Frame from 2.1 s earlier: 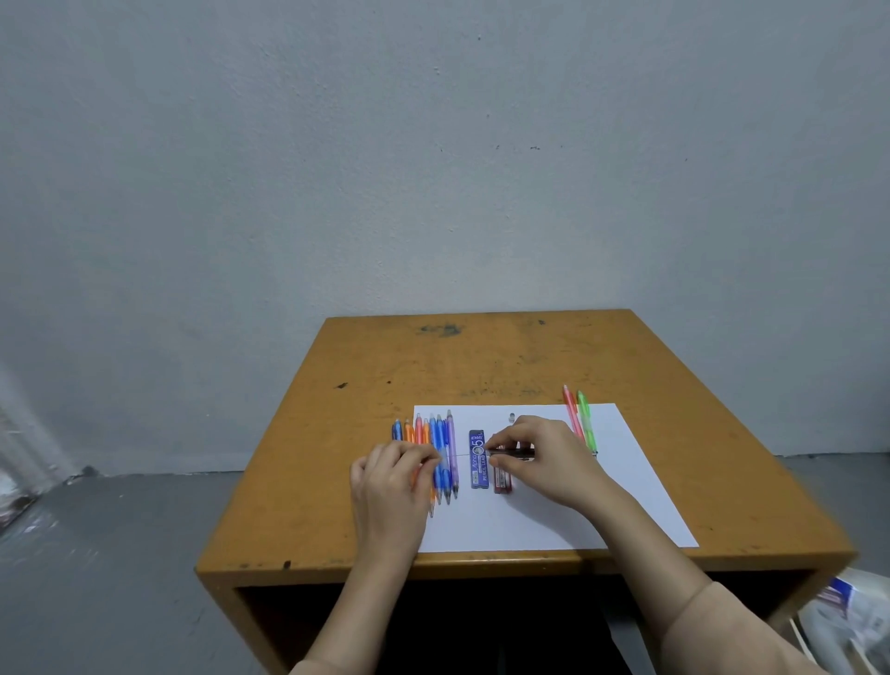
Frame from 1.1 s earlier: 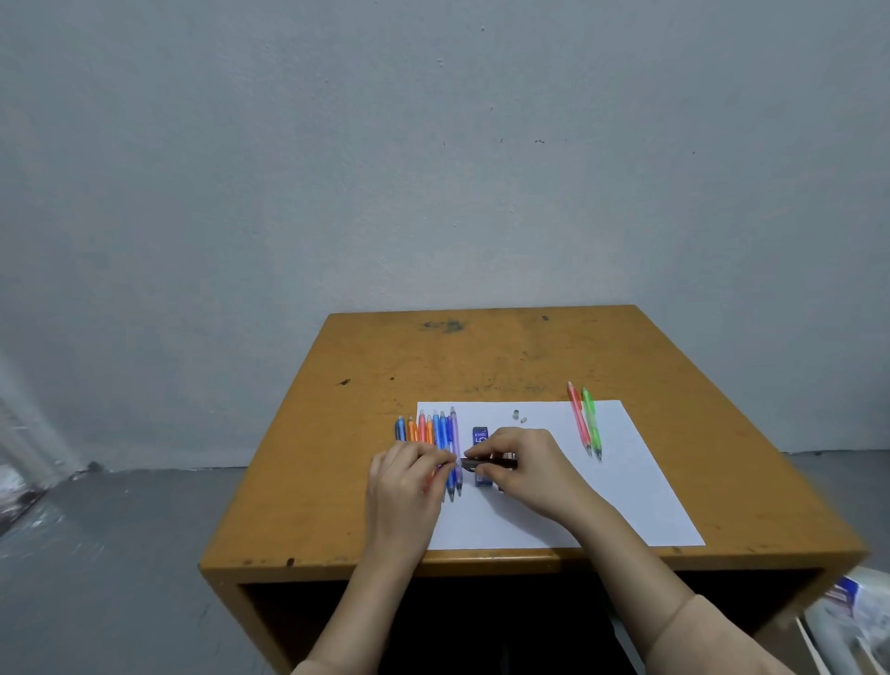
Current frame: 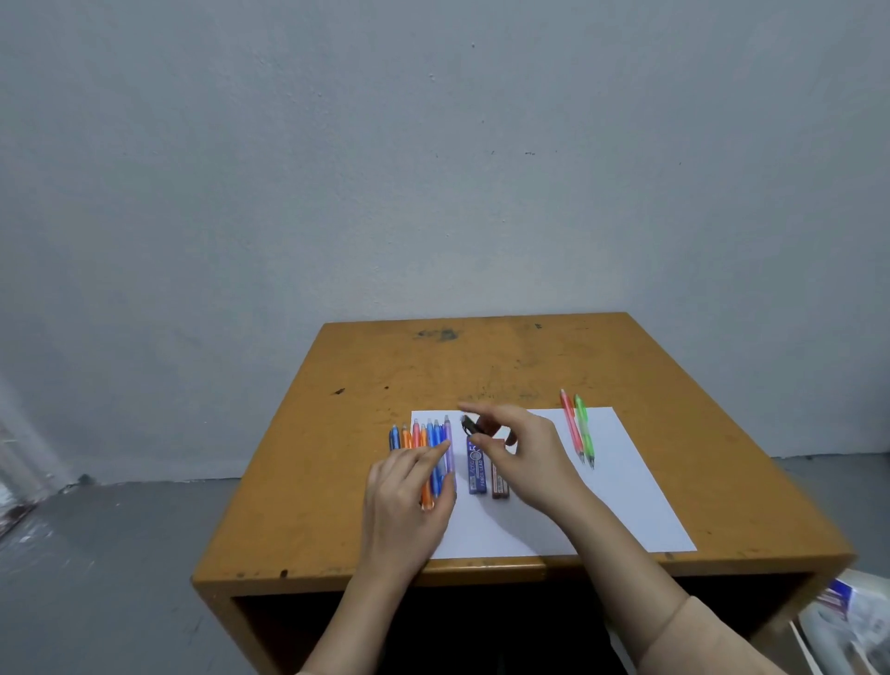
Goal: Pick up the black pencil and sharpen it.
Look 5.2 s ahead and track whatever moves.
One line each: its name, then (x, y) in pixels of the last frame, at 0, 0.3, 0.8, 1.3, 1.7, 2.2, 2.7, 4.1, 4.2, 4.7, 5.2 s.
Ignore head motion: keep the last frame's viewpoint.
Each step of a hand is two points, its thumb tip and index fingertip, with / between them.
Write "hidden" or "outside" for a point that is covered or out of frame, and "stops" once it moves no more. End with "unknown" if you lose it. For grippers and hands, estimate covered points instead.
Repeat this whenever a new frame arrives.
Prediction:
small white pencil eraser: (517, 427) (517, 427) (517, 427) (517, 427) (513, 424) (508, 420) (503, 416) (500, 404) stops
left hand: (453, 474)/(451, 446) (462, 474)/(451, 445) (456, 474)/(448, 455) (444, 465)/(433, 452) stops
right hand: (475, 431)/(453, 402) (476, 407)/(471, 369) (483, 423)/(485, 390) (547, 420)/(533, 405) (522, 419)/(524, 417) (534, 430)/(520, 435) (508, 414)/(506, 409) (509, 416)/(502, 392) (514, 409)/(511, 383) (519, 417)/(505, 403) (514, 414)/(505, 406)

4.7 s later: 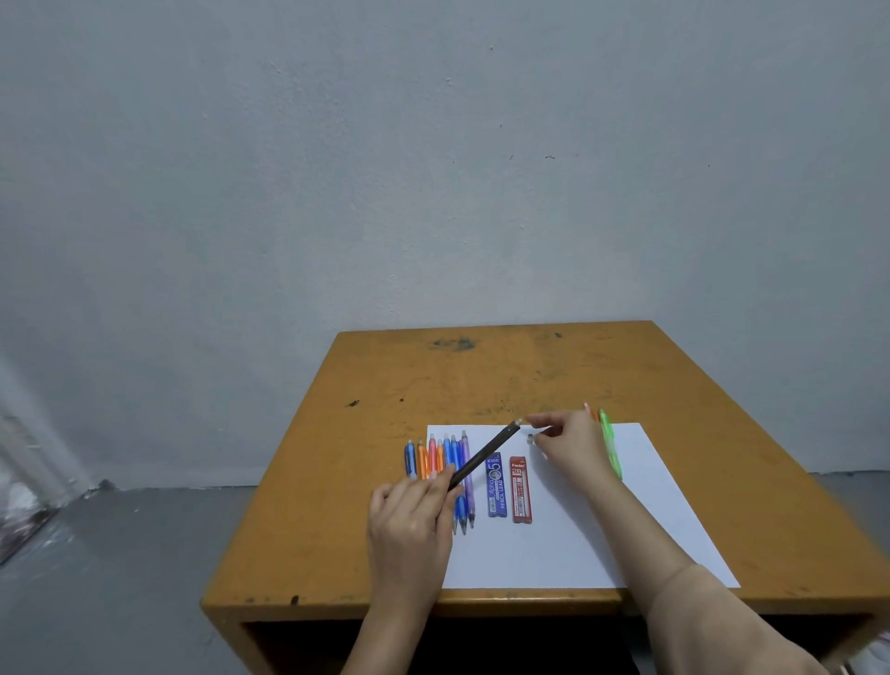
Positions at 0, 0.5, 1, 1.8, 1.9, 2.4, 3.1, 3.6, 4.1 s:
black mechanical pencil: (481, 457) (482, 457) (485, 458) (485, 461) (485, 461) (519, 432) (555, 428) (552, 418) (539, 405)
left hand: (464, 499)/(456, 474) (465, 500)/(455, 476) (464, 499)/(455, 476) (467, 490)/(459, 473) (467, 489)/(459, 473) (493, 469)/(487, 456) (492, 446)/(524, 480) (459, 431)/(529, 470) (444, 427)/(514, 460)
right hand: (540, 434)/(525, 418) (535, 431)/(525, 422) (530, 426)/(523, 410) (524, 430)/(520, 417) (525, 429)/(520, 416) (566, 379)/(524, 387) (596, 366)/(602, 390) (589, 367)/(604, 385) (573, 352)/(586, 373)

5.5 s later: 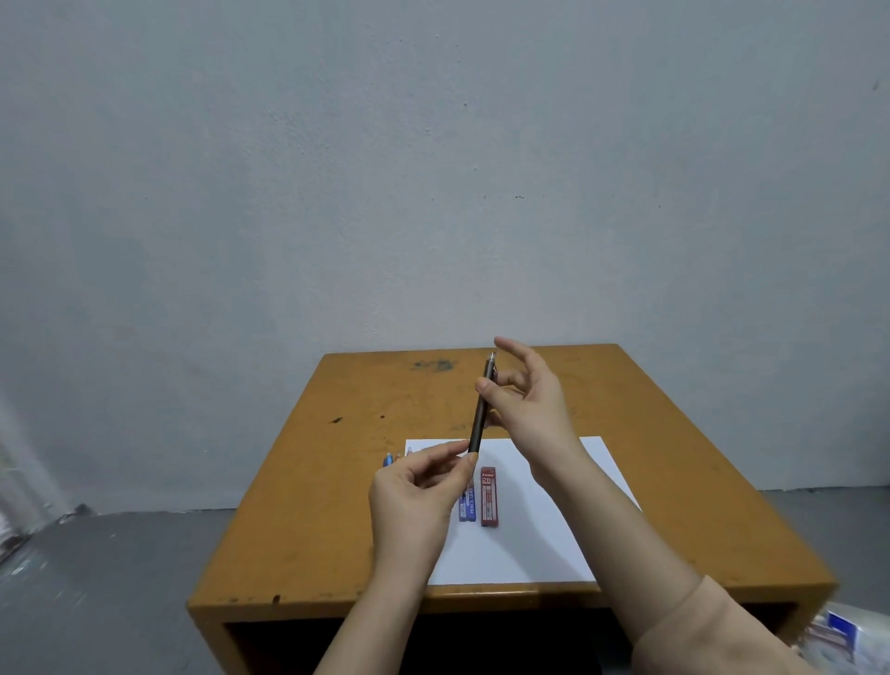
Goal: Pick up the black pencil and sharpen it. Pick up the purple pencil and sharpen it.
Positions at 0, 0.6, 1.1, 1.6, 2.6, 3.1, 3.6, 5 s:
black mechanical pencil: (481, 411) (539, 417) (583, 450) (576, 461) (568, 444) stops
left hand: (471, 458)/(465, 443) (406, 467)/(395, 456) (391, 479)/(369, 460) (384, 481)/(366, 459) (387, 482)/(368, 462) (384, 479)/(369, 459) (384, 479)/(369, 459) (435, 501)/(431, 478)
right hand: (480, 379)/(489, 340) (530, 387)/(532, 367) (577, 429)/(576, 420) (577, 435)/(573, 433) (458, 436)/(456, 419) (434, 468)/(440, 431) (433, 473)/(440, 438) (504, 439)/(503, 432)

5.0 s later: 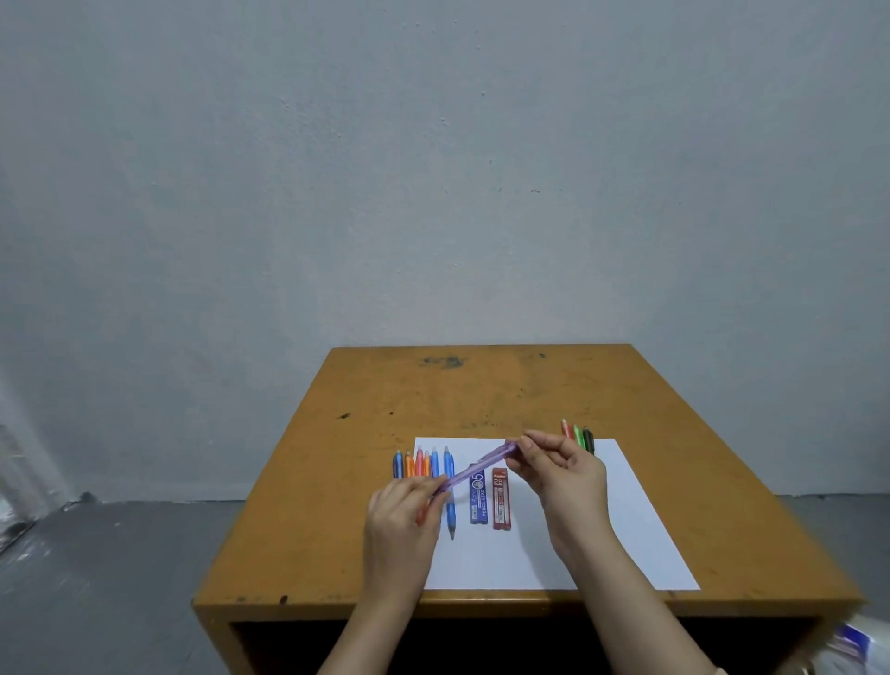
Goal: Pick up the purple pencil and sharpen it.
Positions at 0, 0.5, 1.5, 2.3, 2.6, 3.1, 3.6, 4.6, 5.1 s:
purple mechanical pencil: (476, 468) (469, 468) (478, 480) (496, 475) (506, 464) (532, 445) (549, 495) (536, 516) (540, 531)
small clear purple pencil cap: (515, 445) (540, 447) (520, 492) stops
left hand: (447, 502)/(443, 479) (437, 498)/(437, 478) (435, 502)/(435, 485) (465, 500)/(455, 487) (481, 494)/(473, 482) (470, 498)/(457, 479) (400, 481)/(375, 457) (395, 490)/(369, 468) (394, 489)/(370, 467)
right hand: (520, 441)/(519, 434) (542, 447)/(545, 445) (528, 486)/(525, 464) (513, 462)/(523, 433) (505, 440)/(533, 406) (527, 421)/(545, 379) (539, 454)/(535, 429) (531, 467)/(532, 454) (508, 448)/(503, 436)

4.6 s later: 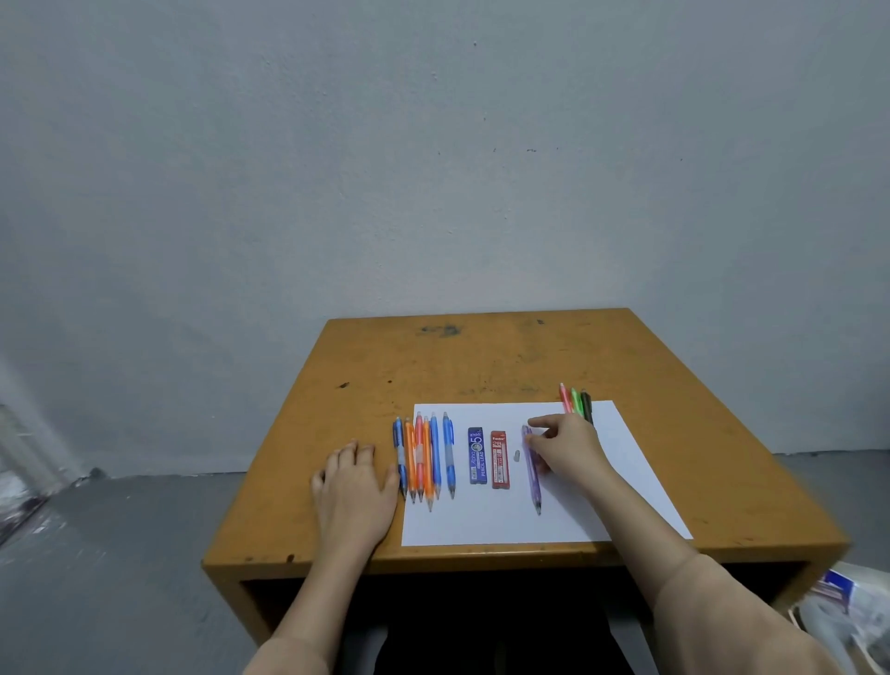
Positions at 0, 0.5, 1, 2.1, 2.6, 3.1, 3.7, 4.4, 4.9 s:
blue pencil lead case: (477, 455) (477, 455) (477, 454) (468, 462) (475, 436) (478, 443) stops
left hand: (395, 454)/(369, 434) (394, 453)/(370, 433) (394, 454)/(371, 432) (383, 451)/(369, 438) (445, 446)/(438, 430) (480, 456)/(467, 435) (476, 458)/(470, 426) (464, 455)/(467, 430) (463, 457)/(466, 433)
right hand: (529, 429)/(530, 417) (506, 410)/(501, 399) (465, 476)/(467, 418) (461, 446)/(451, 425) (476, 426)/(475, 400) (483, 433)/(487, 410) (506, 427)/(498, 401) (513, 444)/(501, 423) (517, 442)/(503, 423)

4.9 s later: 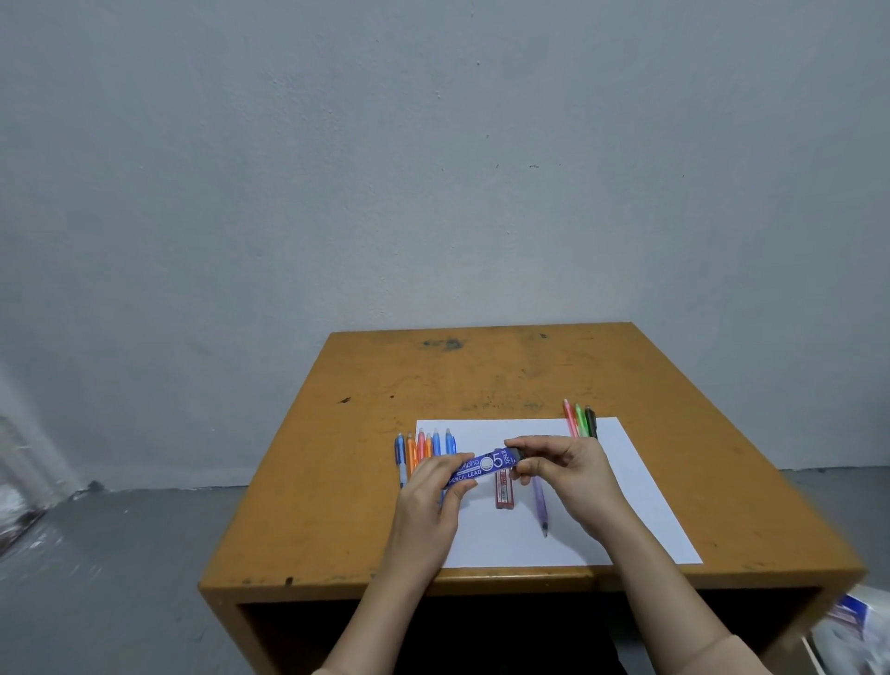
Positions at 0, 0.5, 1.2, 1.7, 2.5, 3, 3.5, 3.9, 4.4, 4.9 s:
blue pencil lead case: (483, 465) (482, 464) (519, 427) (509, 427) (501, 430) (503, 428) (508, 428) (508, 427) (508, 428) (529, 423)
left hand: (466, 477)/(469, 452) (466, 474)/(469, 447) (479, 450)/(473, 420) (430, 432)/(482, 442) (433, 428)/(480, 445) (435, 425)/(482, 441) (451, 435)/(475, 440) (470, 450)/(470, 437) (468, 444)/(470, 440) (454, 448)/(457, 443)
right hand: (521, 461)/(507, 442) (522, 449)/(507, 437) (505, 439)/(502, 409) (549, 433)/(516, 368) (547, 436)/(498, 407) (546, 439)/(495, 411) (545, 451)/(498, 414) (543, 451)/(496, 413) (545, 452)/(499, 412) (559, 439)/(519, 406)

